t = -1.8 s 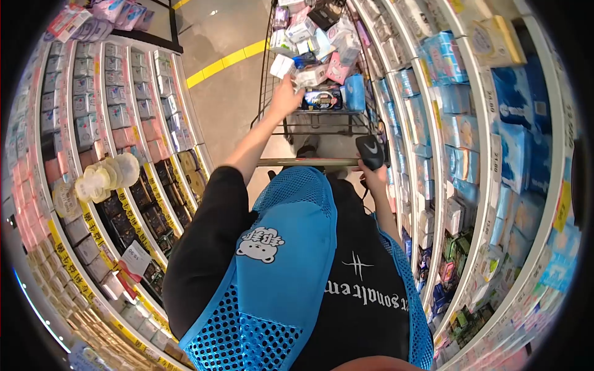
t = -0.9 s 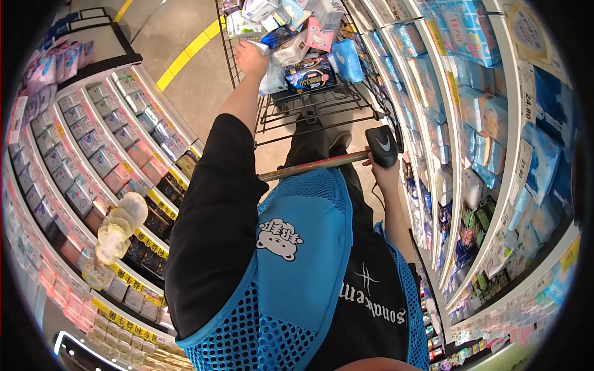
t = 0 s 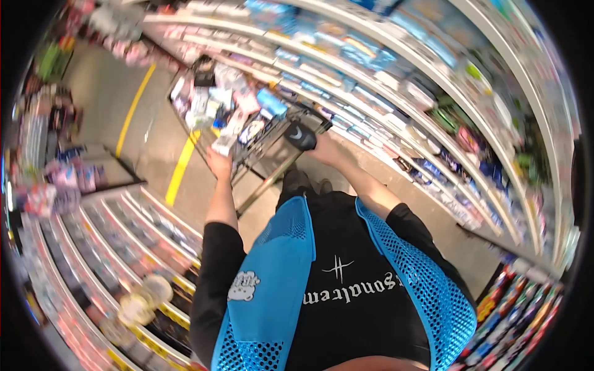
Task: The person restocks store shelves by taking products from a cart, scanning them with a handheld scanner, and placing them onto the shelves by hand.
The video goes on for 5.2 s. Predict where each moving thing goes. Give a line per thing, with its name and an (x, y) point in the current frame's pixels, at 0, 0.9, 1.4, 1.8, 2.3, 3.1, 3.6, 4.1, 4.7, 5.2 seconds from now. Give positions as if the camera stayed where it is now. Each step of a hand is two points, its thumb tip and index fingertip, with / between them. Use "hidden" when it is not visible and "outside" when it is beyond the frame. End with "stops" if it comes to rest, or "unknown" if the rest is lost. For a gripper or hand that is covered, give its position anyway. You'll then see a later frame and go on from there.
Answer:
white sanitary pad pack: (224, 145) (249, 171) (248, 178) (251, 177) (250, 179) (250, 176) (250, 175) (250, 175) (251, 174) (252, 170)
black handheld barcode scanner: (300, 135) (336, 170) (334, 177) (339, 180) stops
wire shopping cart of products: (237, 116) (261, 140) stops
left hand: (230, 153)/(211, 146) (254, 178)/(233, 172) (254, 187)/(233, 181) (255, 189)/(237, 179) (255, 190)/(234, 181) (255, 189)/(235, 181) (255, 188)/(235, 178) (254, 187)/(233, 177) (255, 187)/(236, 177) (257, 184)/(239, 175)
right hand: (307, 151)/(308, 139) (336, 186)/(338, 182) (336, 193)/(337, 187) (342, 195)/(341, 191) (341, 196)/(339, 190) (341, 195)/(340, 192) (342, 195)/(339, 187) (341, 194)/(338, 185) (342, 194)/(338, 185) (347, 194)/(342, 186)

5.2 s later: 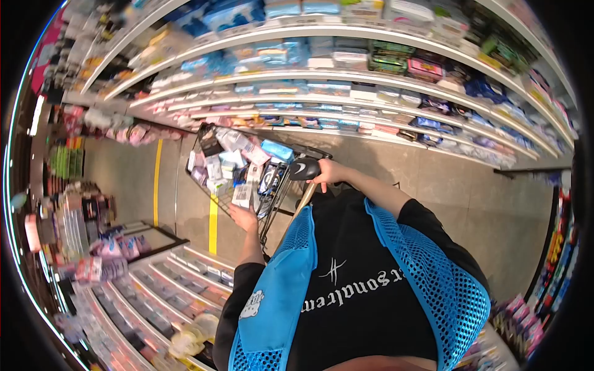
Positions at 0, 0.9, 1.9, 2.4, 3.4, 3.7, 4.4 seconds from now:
white sanitary pad pack: (243, 195) (266, 164) (314, 156) (314, 160) (332, 162) (340, 165) (340, 163)
black handheld barcode scanner: (303, 169) (318, 133) (355, 123) (355, 128) (372, 138) (381, 143) (381, 141)
left hand: (252, 205)/(233, 202) (258, 180)/(252, 173) (309, 179)/(288, 159) (304, 183)/(283, 154) (321, 171)/(305, 149) (329, 173)/(317, 156) unknown
right hand: (317, 182)/(312, 177) (314, 151)/(315, 148) (345, 135)/(346, 123) (344, 141)/(344, 134) (359, 157)/(362, 147) (368, 159)/(368, 153) (369, 157)/(367, 152)

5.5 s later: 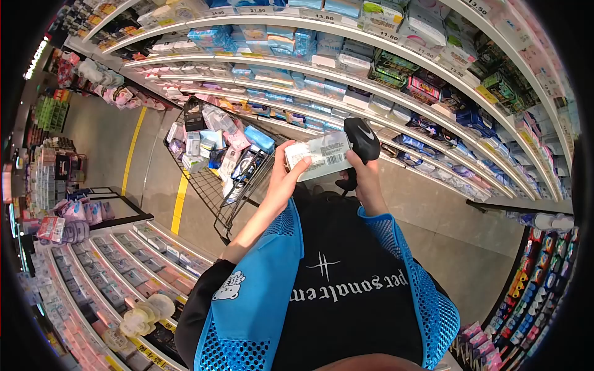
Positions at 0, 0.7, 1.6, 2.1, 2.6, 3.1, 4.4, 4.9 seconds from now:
white sanitary pad pack: (318, 155) (316, 155) (312, 154) (313, 154) (310, 155) (309, 157) (285, 132) (272, 131)
black handheld barcode scanner: (361, 139) (359, 137) (354, 135) (355, 136) (353, 137) (352, 139) (353, 142) (336, 161)
right hand: (348, 151)/(349, 145) (345, 149)/(346, 143) (340, 148)/(342, 143) (341, 148)/(342, 144) (339, 149)/(340, 146) (335, 153)/(338, 151) (337, 159)/(340, 153) (326, 182)/(328, 168)

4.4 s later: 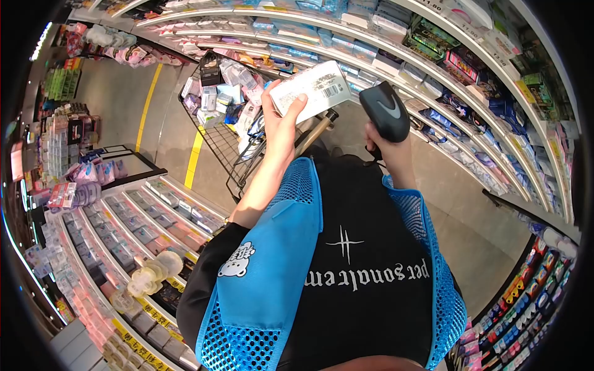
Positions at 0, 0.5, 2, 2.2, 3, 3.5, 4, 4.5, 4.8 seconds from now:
white sanitary pad pack: (310, 91) (295, 89) (288, 99) (287, 99) (260, 128) (257, 156) (250, 144) (243, 142) (238, 144)
black handheld barcode scanner: (385, 111) (365, 129) (357, 133) (357, 133) (337, 114) (310, 113) (311, 114) (308, 115) (304, 112)
wire shopping cart of products: (239, 109) (239, 109) (239, 109) (239, 109) (239, 109) (233, 122) (230, 119) (224, 120) (221, 117)
left hand: (303, 97)/(282, 82) (287, 95)/(263, 81) (279, 105)/(257, 92) (279, 106)/(256, 93) (244, 141)/(255, 132) (264, 166)/(236, 166) (262, 158)/(231, 150) (255, 154)/(225, 148) (250, 156)/(221, 151)
right hand: (366, 128)/(369, 120) (351, 151)/(355, 135) (344, 155)/(348, 148) (343, 155)/(348, 149) (330, 131)/(335, 117) (307, 130)/(313, 124) (305, 129)/(311, 121) (302, 128)/(308, 120) (299, 127)/(304, 119)

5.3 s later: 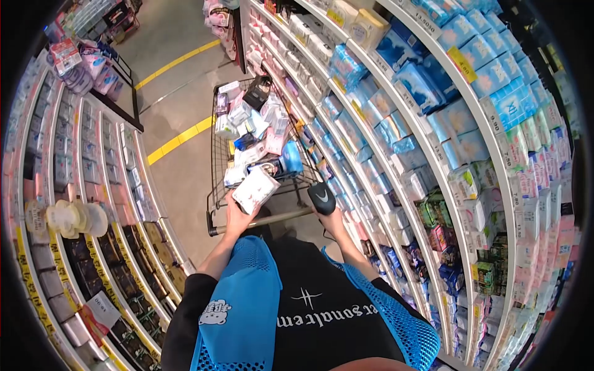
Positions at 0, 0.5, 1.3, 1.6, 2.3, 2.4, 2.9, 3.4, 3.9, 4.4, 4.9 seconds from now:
white sanitary pad pack: (255, 190) (241, 171) (216, 130) (207, 99) (252, 51) (259, 52) (279, 47) (274, 52) (279, 54) (285, 62) (283, 53)
black handheld barcode scanner: (321, 198) (305, 175) (276, 128) (268, 116) hidden hidden hidden (312, 48) (307, 51) (313, 60) (301, 58)
wire shopping cart of products: (257, 141) (237, 122) (213, 107) (207, 103) (202, 91) stops
left hand: (258, 205)/(235, 189) (245, 189)/(220, 173) (209, 139)/(199, 131) (192, 104)/(201, 105) (237, 50)/(234, 50) (245, 51)/(242, 52) (269, 49)/(262, 49) (263, 53)/(257, 47) (267, 63)/(264, 41) (275, 68)/(271, 48) (272, 63)/(280, 39)
right hand: (313, 209)/(318, 202) (298, 187)/(304, 181) (273, 141)/(276, 132) (263, 128)/(268, 123) (260, 104)/(261, 97) (259, 102)/(259, 94) (272, 83)/(271, 75) (302, 53)/(302, 53) (293, 57)/(298, 57) (296, 67)/(303, 66) (279, 62)/(294, 58)

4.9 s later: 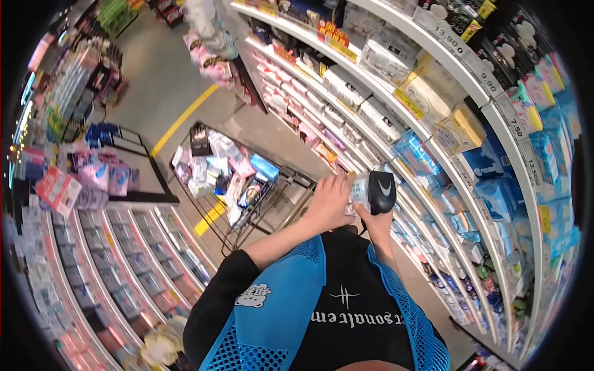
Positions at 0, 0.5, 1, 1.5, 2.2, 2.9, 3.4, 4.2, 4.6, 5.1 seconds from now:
white sanitary pad pack: (358, 193) (349, 181) (328, 164) (301, 97) (322, 12) (347, 14) (345, 17) stops
black handheld barcode scanner: (381, 192) (377, 188) (373, 176) (354, 113) (350, 143) (349, 152) (349, 149) (351, 147) (358, 153) (357, 148)
left hand: (350, 217)/(352, 175) (342, 206)/(349, 165) (315, 181)/(322, 144) (299, 117)/(285, 90) (305, 21)/outside (337, 14)/outside (332, 15)/(338, 1) (376, 63)/(391, 32) (373, 57)/(389, 38) (366, 53)/(381, 24)
right hand: (356, 206)/(370, 190) (347, 198)/(365, 183) (340, 189)/(356, 169) (336, 124)/(343, 107) (334, 152)/(342, 144) (332, 161)/(337, 156) (329, 163)/(343, 152) (331, 161)/(344, 154) (337, 165)/(349, 159) (338, 159)/(346, 154)

